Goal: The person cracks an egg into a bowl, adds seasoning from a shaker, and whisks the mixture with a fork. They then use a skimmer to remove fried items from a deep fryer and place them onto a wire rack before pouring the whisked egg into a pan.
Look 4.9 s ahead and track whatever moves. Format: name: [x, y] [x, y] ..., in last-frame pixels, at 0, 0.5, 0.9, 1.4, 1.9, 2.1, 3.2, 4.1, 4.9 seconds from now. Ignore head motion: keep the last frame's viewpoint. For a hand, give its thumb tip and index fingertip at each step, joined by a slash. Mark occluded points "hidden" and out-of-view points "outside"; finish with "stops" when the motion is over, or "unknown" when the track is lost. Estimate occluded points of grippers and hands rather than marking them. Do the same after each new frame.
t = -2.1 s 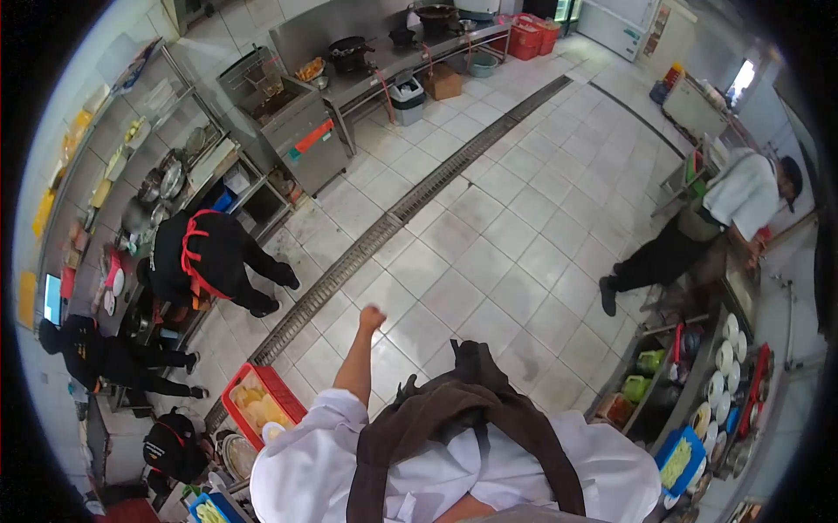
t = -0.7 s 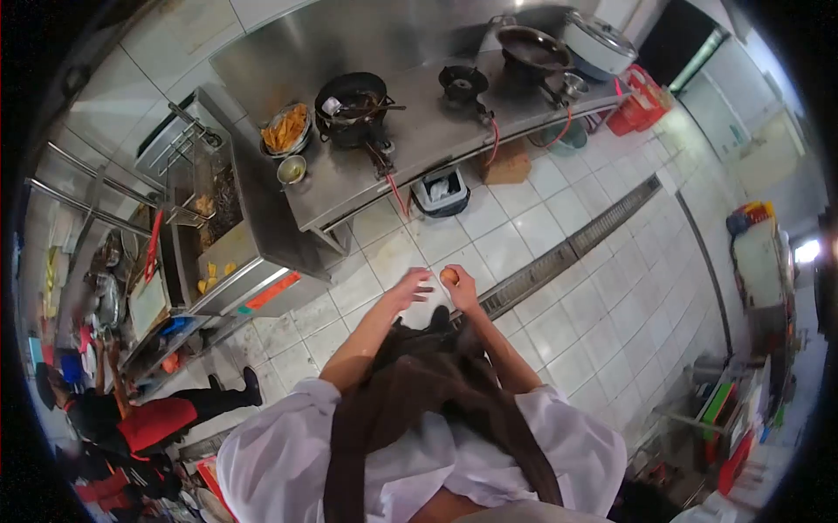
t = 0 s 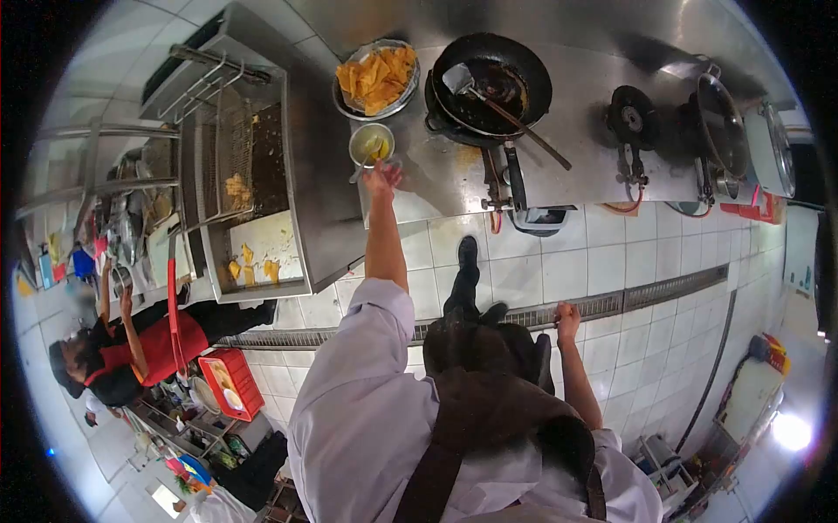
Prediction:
brown egg: [563, 312] [568, 290] [589, 226] [580, 205] [578, 204] [577, 203] [571, 289] [568, 303] [587, 310]
small metal mixing bowl: [372, 145] [368, 149] [387, 196] [446, 250] [505, 250] [515, 249] [568, 291] [584, 301] [594, 309]
metal fork: [363, 165] [358, 167] [381, 212] [440, 262] [497, 258] [506, 257] [555, 303] [566, 315] [581, 321]
left hand: [379, 162]/[376, 163] [369, 162]/[366, 159] [387, 211]/[383, 210] [437, 268]/[431, 267] [492, 265]/[488, 259] [500, 265]/[497, 260] [548, 297]/[546, 288] [554, 310]/[554, 299] [570, 313]/[571, 299]
right hand: [561, 300]/[561, 304] [562, 284]/[567, 283] [585, 221]/[595, 217] [576, 202]/[588, 196] [573, 203]/[587, 196] [572, 203]/[585, 196] [576, 301]/[577, 287] [566, 322]/[572, 309] [585, 321]/[595, 307]

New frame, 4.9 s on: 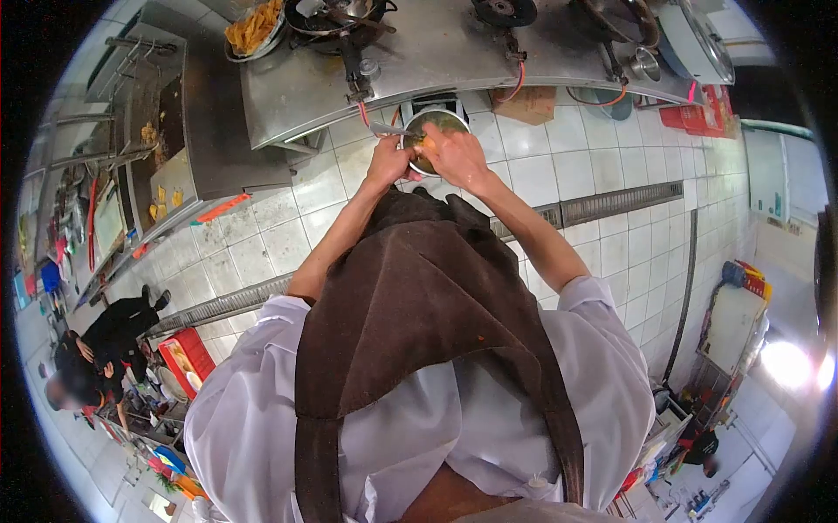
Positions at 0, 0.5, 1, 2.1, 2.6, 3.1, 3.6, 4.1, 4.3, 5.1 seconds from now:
brown egg: [431, 144] [443, 130] [432, 122] [446, 115] stops
small metal mixing bowl: [433, 136] [427, 137] [413, 131] [420, 115] [460, 91] [458, 70] [429, 120] [434, 131] [432, 121] [437, 106]
metal fork: [395, 131] [398, 131] [386, 129] [395, 118] [440, 95] [436, 87] [428, 147] [430, 161] [422, 153] [419, 138]
metal seasoning shaker: [371, 68] [371, 68] [371, 68] [371, 68] [371, 68] [371, 68] [371, 68] [446, 57] [476, 46] [467, 77]
left hand: [414, 152]/[416, 142] [412, 152]/[415, 143] [399, 147]/[403, 139] [411, 127]/[409, 119] [452, 104]/[448, 101] [460, 89]/[453, 86] [450, 134]/[438, 135] [450, 149]/[440, 153] [444, 142]/[434, 143] [451, 125]/[440, 123]
right hand: [422, 148]/[431, 132] [435, 137]/[446, 115] [425, 130]/[436, 109] [443, 149]/[438, 152] [515, 95]/[505, 93] [474, 75]/[476, 68] [369, 80]/[366, 57] [447, 61]/[440, 44] [481, 61]/[460, 34] [485, 75]/[446, 75]

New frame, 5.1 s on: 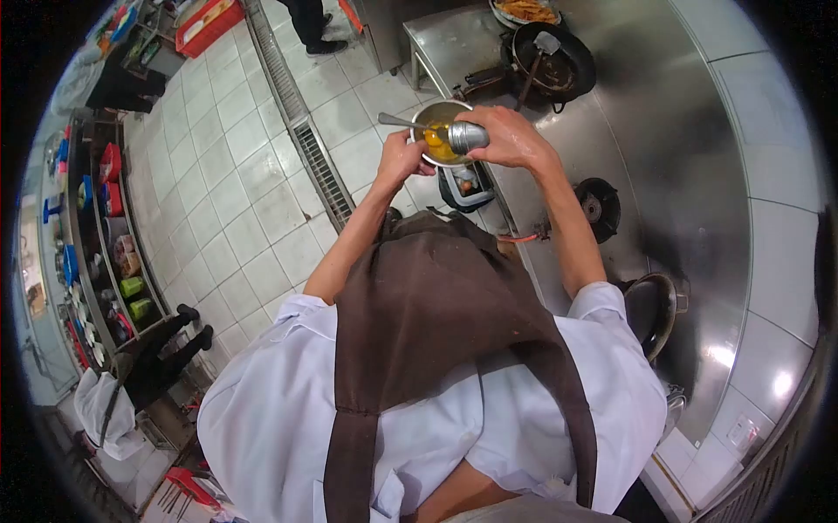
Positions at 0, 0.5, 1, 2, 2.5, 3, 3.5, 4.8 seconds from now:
small metal mixing bowl: [443, 132] [439, 133] [444, 141] [416, 153] [422, 137] [427, 141] [417, 157] [375, 143]
metal fork: [407, 123] [403, 126] [403, 136] [384, 155] [389, 140] [396, 142] [383, 157] [326, 134]
metal seasoning shaker: [467, 136] [463, 134] [504, 125] [474, 135] [443, 144] [502, 130] [525, 156] [515, 173]
left hand: [426, 146]/[428, 141] [425, 147]/[427, 140] [421, 156]/[423, 149] [398, 172]/[398, 162] [408, 155]/[410, 147] [408, 161]/[410, 152] [398, 175]/[398, 165] [348, 149]/[354, 143]
right hand: [478, 153]/[463, 119] [472, 148]/[457, 113] [496, 146]/[517, 111] [472, 155]/[465, 120] [451, 161]/[432, 127] [496, 145]/[518, 109] [516, 161]/[534, 148] [315, 134]/[317, 128]

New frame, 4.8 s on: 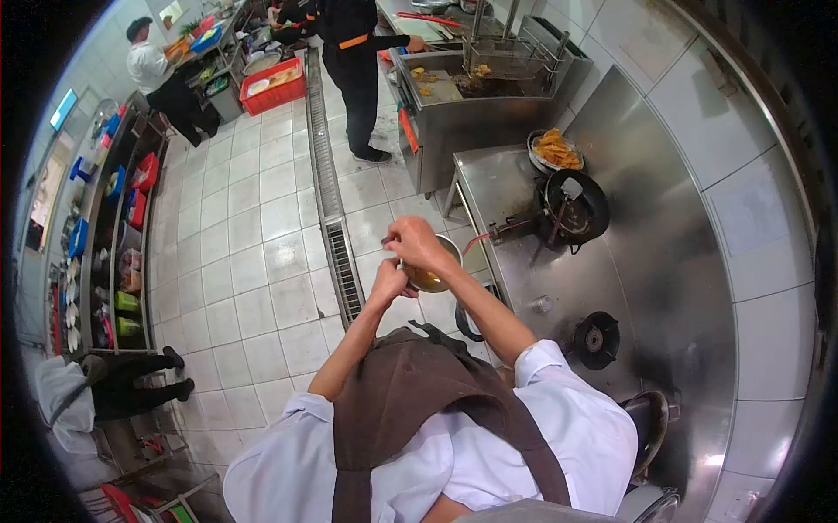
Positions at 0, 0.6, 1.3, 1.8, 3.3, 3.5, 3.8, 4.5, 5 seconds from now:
small metal mixing bowl: [433, 265] [384, 245] [375, 252] [381, 253] [358, 258] [360, 257] [361, 258] [370, 255] [358, 259]
left hand: [410, 266]/[414, 261] [372, 265]/[374, 251] [363, 267]/[363, 252] [366, 271]/[364, 262] [345, 276]/[345, 260] [345, 272]/[343, 255] [348, 274]/[345, 258] [356, 268]/[355, 253] [344, 274]/[340, 256]
right hand: [389, 244]/[391, 239] [431, 223]/[429, 224] [423, 232]/[419, 237] [426, 236]/[423, 239] [412, 226]/[409, 232] [409, 228]/[407, 235] [410, 228]/[407, 234] [422, 227]/[417, 233] [404, 225]/[402, 232]

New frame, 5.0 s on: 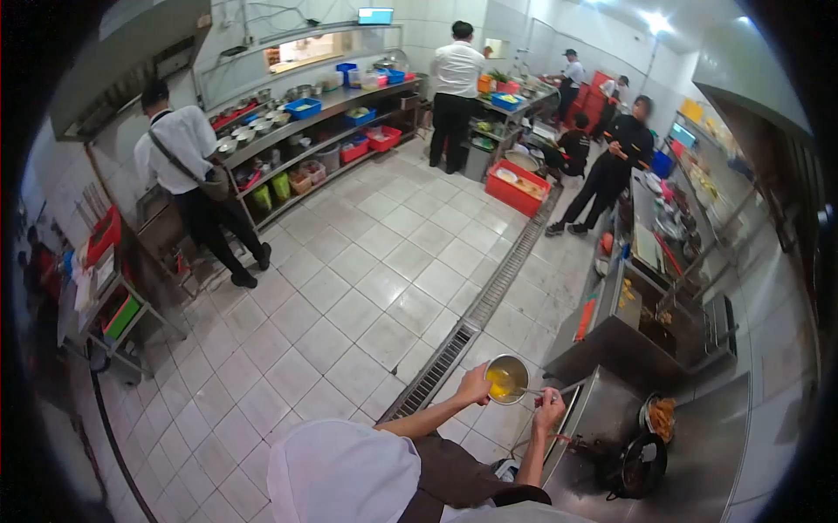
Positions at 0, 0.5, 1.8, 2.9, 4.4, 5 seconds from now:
small metal mixing bowl: [505, 379] [487, 367] [525, 401] [534, 422] outside outside
metal fork: [530, 391] [514, 375] [540, 420] [543, 444] outside outside
left hand: [488, 378]/[495, 365] [469, 372]/[476, 356] [507, 402]/[515, 389] [519, 419]/[528, 409] outside outside
right hand: [550, 386]/[544, 390] [535, 370]/[528, 374] [556, 423]/[545, 421] [562, 450]/[551, 447] outside outside

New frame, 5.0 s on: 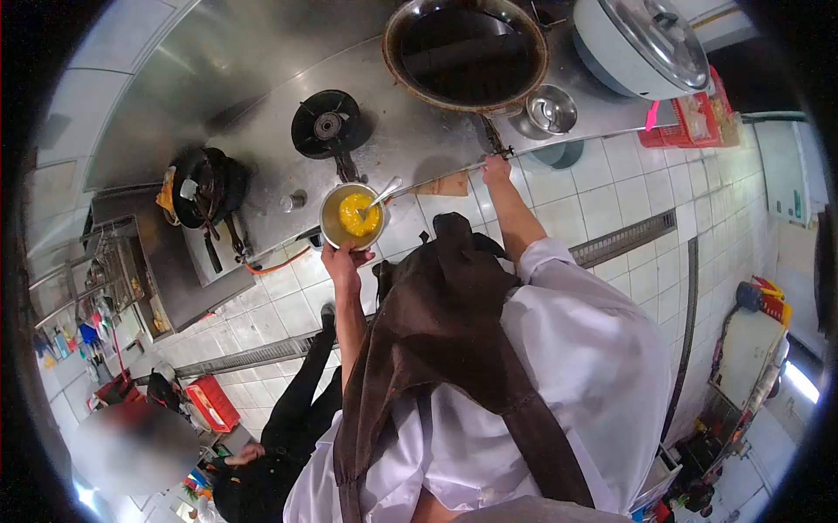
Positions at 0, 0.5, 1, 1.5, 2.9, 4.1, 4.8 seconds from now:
metal fork: [380, 197] [392, 191] [399, 192] [389, 203] stops
right hand: [483, 171]/[487, 165] [487, 168]/[489, 165] [485, 170]/[488, 165] [411, 190]/[400, 177] [392, 177]/[391, 186] stops

